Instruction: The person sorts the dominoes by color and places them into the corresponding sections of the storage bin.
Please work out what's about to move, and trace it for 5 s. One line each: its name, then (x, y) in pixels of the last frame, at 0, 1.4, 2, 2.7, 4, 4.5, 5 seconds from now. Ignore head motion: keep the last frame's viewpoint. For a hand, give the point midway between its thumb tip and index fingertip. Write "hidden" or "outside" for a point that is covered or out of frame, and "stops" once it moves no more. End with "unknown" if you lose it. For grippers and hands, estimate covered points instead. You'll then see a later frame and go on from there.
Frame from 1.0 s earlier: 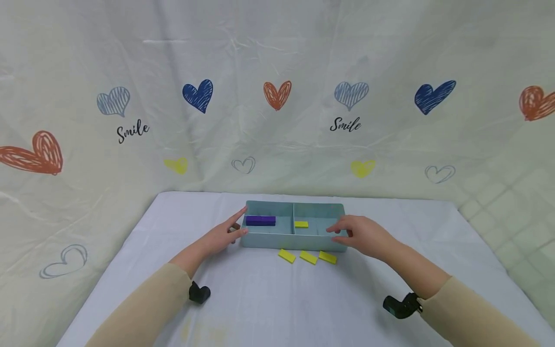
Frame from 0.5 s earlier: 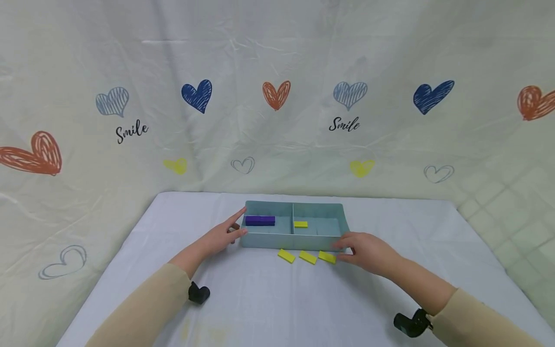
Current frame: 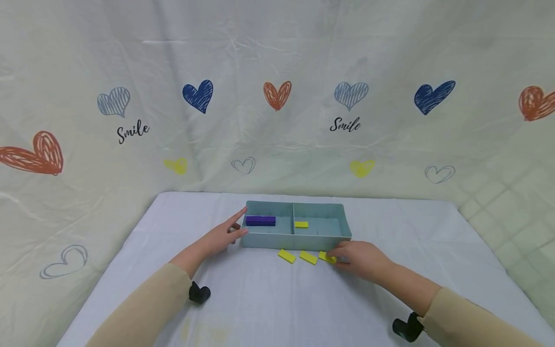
yellow domino: (328, 257) (329, 235) (315, 222) (303, 220) stops
right hand: (341, 266) (343, 241) (328, 227) (316, 223) (315, 219) (323, 224) (337, 243)

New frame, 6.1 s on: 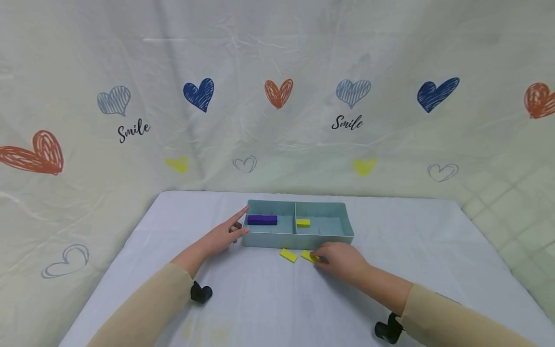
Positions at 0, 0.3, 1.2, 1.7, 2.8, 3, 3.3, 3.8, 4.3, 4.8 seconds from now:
yellow domino: (310, 256) (310, 257) (318, 238) (321, 221) stops
right hand: (322, 266) (321, 265) (333, 246) (334, 228) (329, 223) (328, 223) stops

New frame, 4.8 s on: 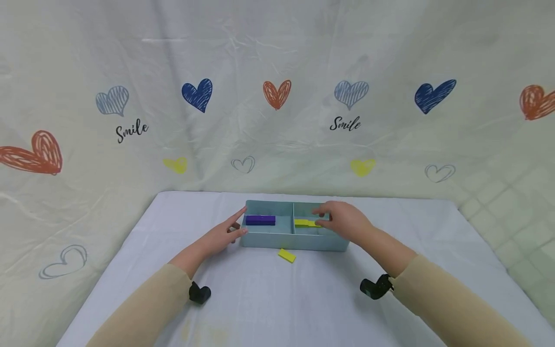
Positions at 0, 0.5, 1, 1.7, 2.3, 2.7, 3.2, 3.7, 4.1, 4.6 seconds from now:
yellow domino: (287, 255) (287, 255) (287, 255) (288, 255) (289, 255) (306, 235) (316, 219) stops
right hand: (322, 222) (315, 250) (301, 261) (297, 263) (301, 261) (319, 241) (330, 224) stops

